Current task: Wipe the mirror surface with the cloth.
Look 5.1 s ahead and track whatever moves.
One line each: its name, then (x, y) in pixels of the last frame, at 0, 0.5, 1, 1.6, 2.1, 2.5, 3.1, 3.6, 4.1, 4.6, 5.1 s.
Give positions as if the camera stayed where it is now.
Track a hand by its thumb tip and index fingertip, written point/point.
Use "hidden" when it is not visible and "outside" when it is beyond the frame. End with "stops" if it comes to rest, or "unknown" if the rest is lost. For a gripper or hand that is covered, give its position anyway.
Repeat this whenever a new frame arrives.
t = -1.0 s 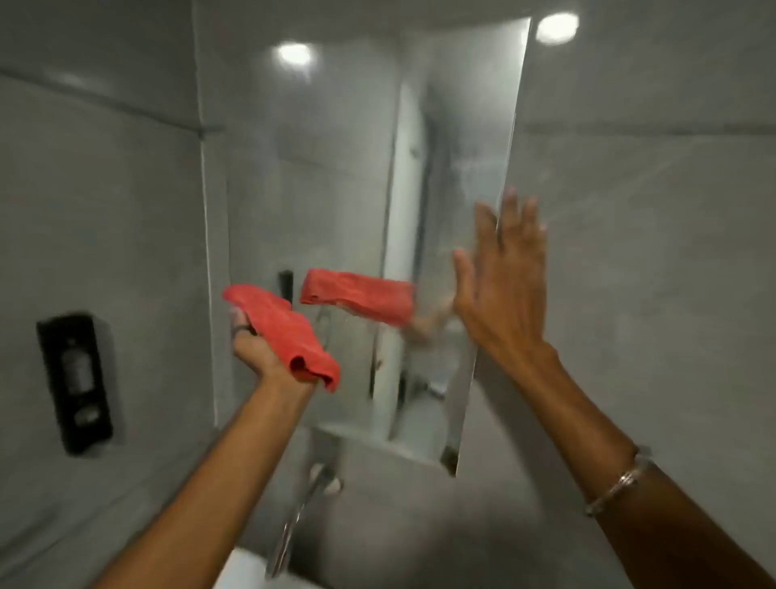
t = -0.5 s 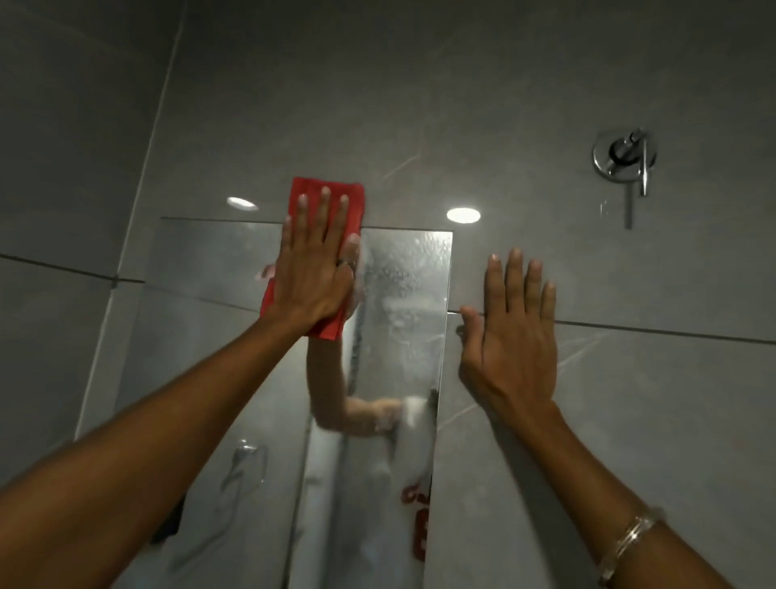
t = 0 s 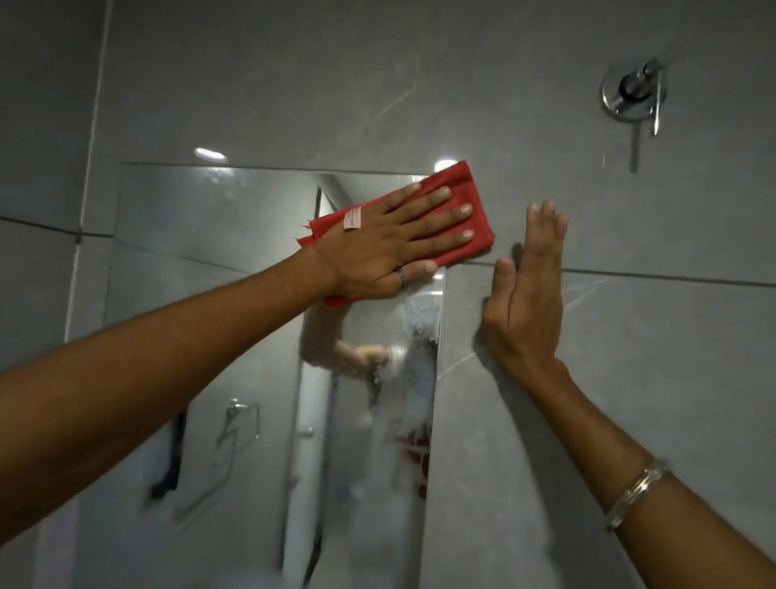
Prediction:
red cloth: (403, 230) (373, 525) (370, 585) (394, 230) (185, 221) (204, 292) (110, 433) (104, 568) outside (326, 460) (326, 386)
left hand: (433, 261)/(464, 222) (400, 570)/(437, 538) outside/(427, 577) (436, 237)/(432, 182) (197, 193)/(181, 153) (230, 286)/(227, 239) (117, 410)/(92, 379) (101, 544)/(67, 528) outside/(362, 539) (352, 465)/(353, 411) (355, 379)/(343, 330)
right hand: (506, 254)/(542, 207) (474, 386)/(505, 335) (478, 409)/(503, 354) (463, 250)/(484, 195) (312, 236)/(327, 178) (283, 289)/(296, 232) (273, 374)/(286, 310) (307, 495)/(314, 421) (451, 519)/(455, 450) (457, 463)/(463, 398) (483, 407)/(493, 347)

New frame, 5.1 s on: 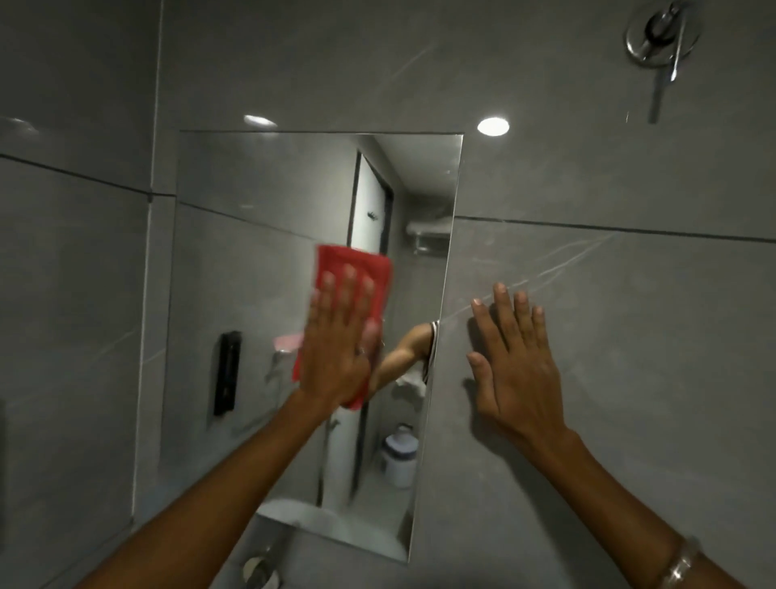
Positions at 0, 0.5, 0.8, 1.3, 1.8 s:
red cloth: (343, 323) (404, 249) (410, 162) (378, 507) outside
left hand: (369, 320)/(359, 276) (431, 270)/(443, 218) (443, 193)/(457, 136) (383, 532)/(420, 527) outside
right hand: (475, 346)/(490, 294) (490, 332)/(502, 279) (493, 295)/(507, 239) (467, 420)/(475, 365) outside

